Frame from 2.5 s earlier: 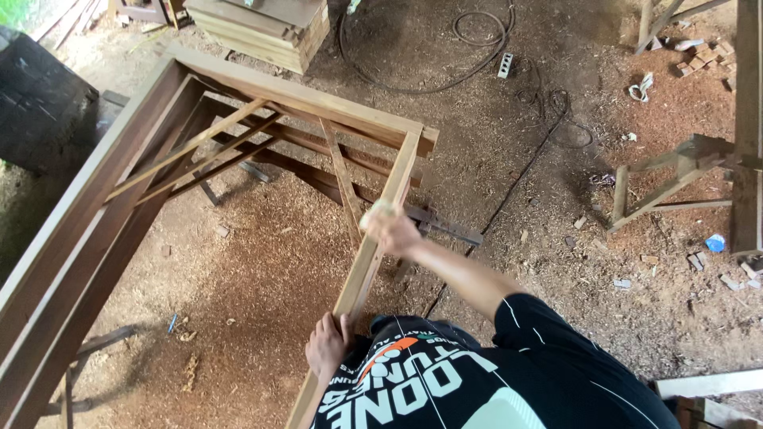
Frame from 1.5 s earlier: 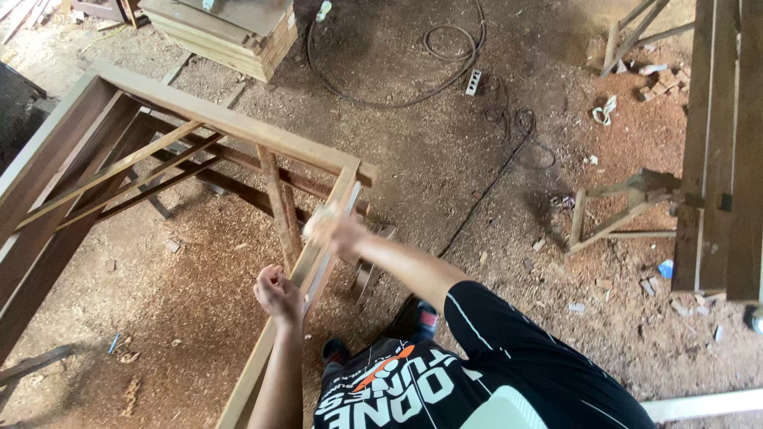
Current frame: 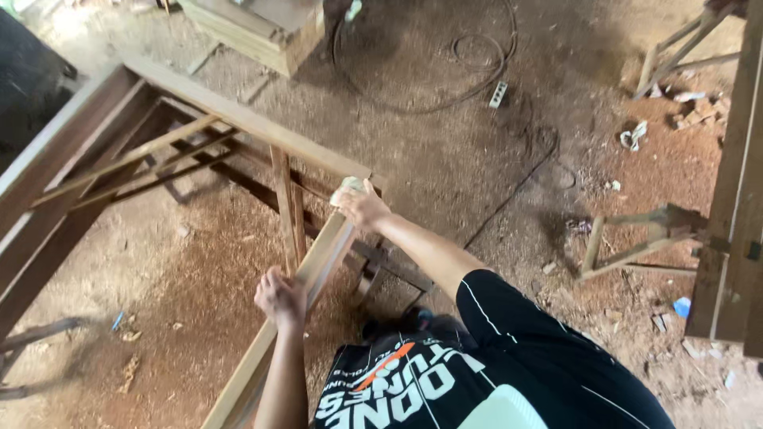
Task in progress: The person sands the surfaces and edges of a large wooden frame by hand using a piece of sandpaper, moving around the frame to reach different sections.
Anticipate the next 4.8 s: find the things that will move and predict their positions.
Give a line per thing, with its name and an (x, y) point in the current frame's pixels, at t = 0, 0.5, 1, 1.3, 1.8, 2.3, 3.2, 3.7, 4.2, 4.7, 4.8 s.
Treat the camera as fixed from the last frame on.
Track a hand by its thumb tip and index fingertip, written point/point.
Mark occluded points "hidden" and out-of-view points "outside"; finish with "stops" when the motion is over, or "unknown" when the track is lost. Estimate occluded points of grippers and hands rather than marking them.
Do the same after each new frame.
pale green folded sandpaper: (351, 191) (364, 198) (378, 218) (386, 223) (394, 223) (392, 228) (378, 221) (353, 208) (340, 216) (321, 205) (335, 220)
left hand: (288, 283)/(280, 275) (280, 283)/(278, 275) (315, 281)/(310, 281) (323, 287)/(323, 290) (326, 294)/(330, 300) (329, 297)/(330, 301) (345, 309)/(343, 314) (352, 316)/(350, 321) (348, 317)/(345, 321) (332, 300)/(319, 314) (339, 266)/(318, 278)
right hand: (341, 208)/(335, 214) (356, 213)/(351, 217) (382, 235)/(373, 236) (393, 241)/(381, 237) (395, 227)/(391, 232) (396, 231)/(391, 235) (384, 228)/(373, 229) (358, 215)/(352, 217) (351, 223)/(340, 224) (331, 208)/(320, 213) (344, 220)/(334, 227)

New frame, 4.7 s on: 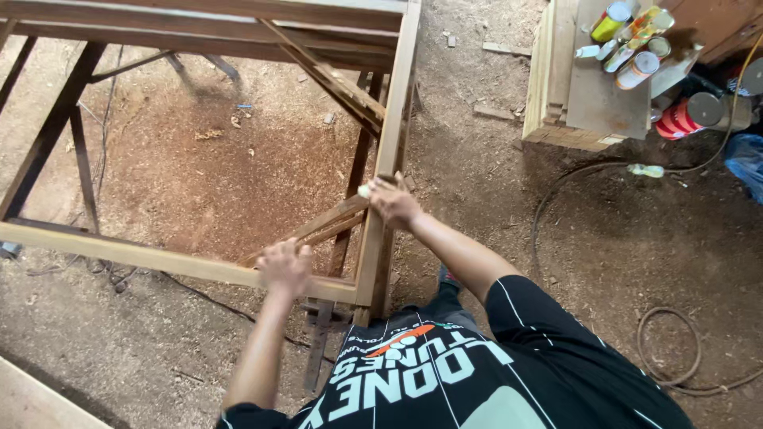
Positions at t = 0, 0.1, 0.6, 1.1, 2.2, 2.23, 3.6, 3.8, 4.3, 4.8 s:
pale green folded sandpaper: (372, 189) (367, 209) (360, 209) (360, 196) (356, 206) (356, 214) (350, 238) (322, 242) (281, 222) (295, 229)
left hand: (304, 250)/(291, 246) (330, 239)/(315, 228) (357, 237)/(343, 238) (361, 244)/(342, 248) (348, 258)/(327, 264) (348, 257)/(328, 264) (326, 339)/(310, 345) (304, 357)/(291, 364) (262, 329)/(251, 337) (292, 313)/(290, 331)
right hand: (374, 200)/(366, 193) (371, 217)/(361, 213) (369, 222)/(357, 212) (363, 204)/(352, 201) (372, 222)/(358, 224) (371, 227)/(358, 228) (370, 239)/(359, 242) (340, 257)/(334, 258) (298, 237)/(283, 247) (313, 229)/(306, 242)

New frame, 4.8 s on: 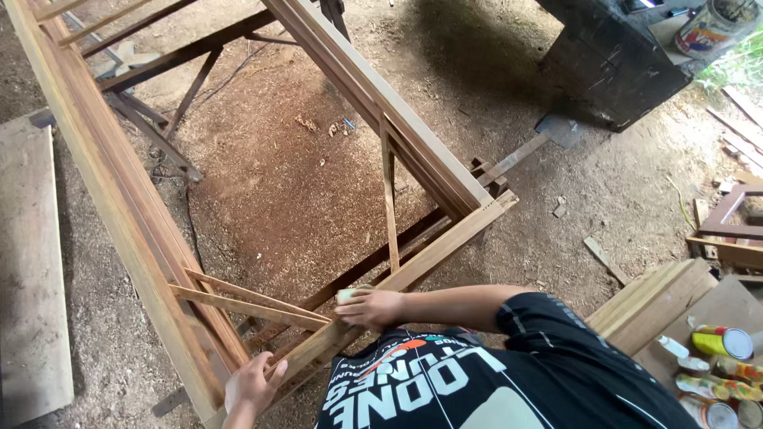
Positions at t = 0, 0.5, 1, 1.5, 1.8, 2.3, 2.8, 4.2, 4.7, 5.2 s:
pale green folded sandpaper: (348, 298) (364, 306) (372, 303) (377, 292) (374, 285) (359, 278) (364, 273) (370, 248) (371, 234) (369, 225)
left hand: (281, 353)/(267, 350) (298, 385)/(284, 381) (300, 381)/(285, 381) (294, 385)/(282, 378) (303, 348)/(289, 340) (345, 296)/(334, 287) (342, 295)/(330, 292) (322, 274)/(318, 264) (324, 260)/(313, 248) (313, 248)/(306, 237)
right hand: (359, 317)/(344, 317) (366, 333)/(357, 328) (381, 330)/(368, 327) (388, 317)/(378, 318) (391, 307)/(373, 308) (369, 302)/(360, 296) (374, 305)/(357, 292) (375, 269)/(360, 260) (366, 261)/(361, 246) (375, 242)/(356, 232)

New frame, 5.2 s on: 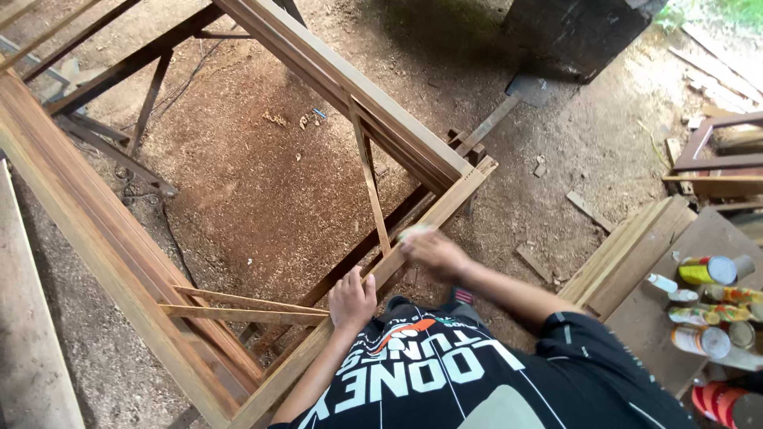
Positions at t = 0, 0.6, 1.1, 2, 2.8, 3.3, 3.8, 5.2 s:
pale green folded sandpaper: (415, 235) (439, 203) (438, 179) (435, 176) (457, 159) (457, 160) (455, 182) (475, 221)
left hand: (369, 277)/(358, 270) (367, 277)/(353, 271) (360, 270)/(346, 264) (354, 262)/(339, 254) (354, 266)/(340, 257) (355, 271)/(341, 260) (434, 247)/(427, 215) (502, 260)/(491, 251)
right hand: (427, 249)/(404, 247) (432, 211)/(428, 210) (432, 189)/(435, 192) (426, 187)/(422, 175) (439, 165)/(443, 155) (441, 165)/(445, 154) (441, 190)/(441, 183) (490, 244)/(476, 231)

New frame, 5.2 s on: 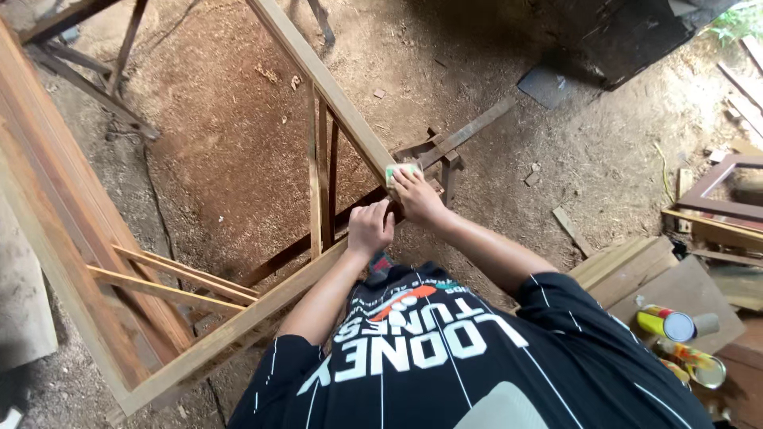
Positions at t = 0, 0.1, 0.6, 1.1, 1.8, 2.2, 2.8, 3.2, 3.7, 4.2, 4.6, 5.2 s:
pale green folded sandpaper: (401, 174) (398, 166) (402, 139) (434, 155) (425, 127) (465, 160) (460, 156) (447, 150) (431, 128) (426, 116) (443, 141) (446, 139)
left hand: (392, 218)/(388, 206) (396, 218)/(391, 209) (401, 206)/(397, 197) (421, 191)/(418, 186) (418, 182)/(403, 181) (422, 181)/(413, 182) (425, 182)/(418, 186) (424, 189)/(418, 193) (421, 186)/(411, 189) (422, 189)/(412, 193) stops
right hand: (399, 201)/(396, 183) (390, 184)/(389, 172) (397, 161)/(395, 147) (437, 179)/(427, 165) (424, 145)/(414, 135) (477, 173)/(458, 163) (475, 177)/(452, 169) (453, 179)/(442, 166) (427, 148)/(424, 133) (422, 139)/(417, 121) (436, 161)/(433, 146) (443, 161)/(440, 145)

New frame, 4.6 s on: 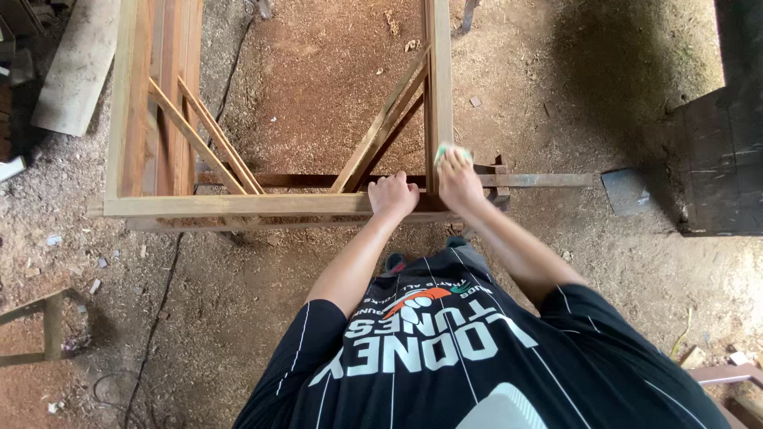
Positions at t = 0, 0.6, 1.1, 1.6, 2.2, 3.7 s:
pale green folded sandpaper: (453, 154) (456, 153) (455, 147) (462, 159) (489, 229) (466, 231)
left hand: (412, 187)/(402, 188) (415, 190)/(403, 188) (417, 189)/(409, 189) (423, 204)/(414, 203) (431, 223)/(426, 223) (431, 228)/(394, 238)
right hand: (438, 168)/(442, 154) (443, 171)/(449, 156) (448, 167)/(448, 153) (465, 176)/(456, 168) (497, 197)/(489, 189) (479, 249)/(473, 250)

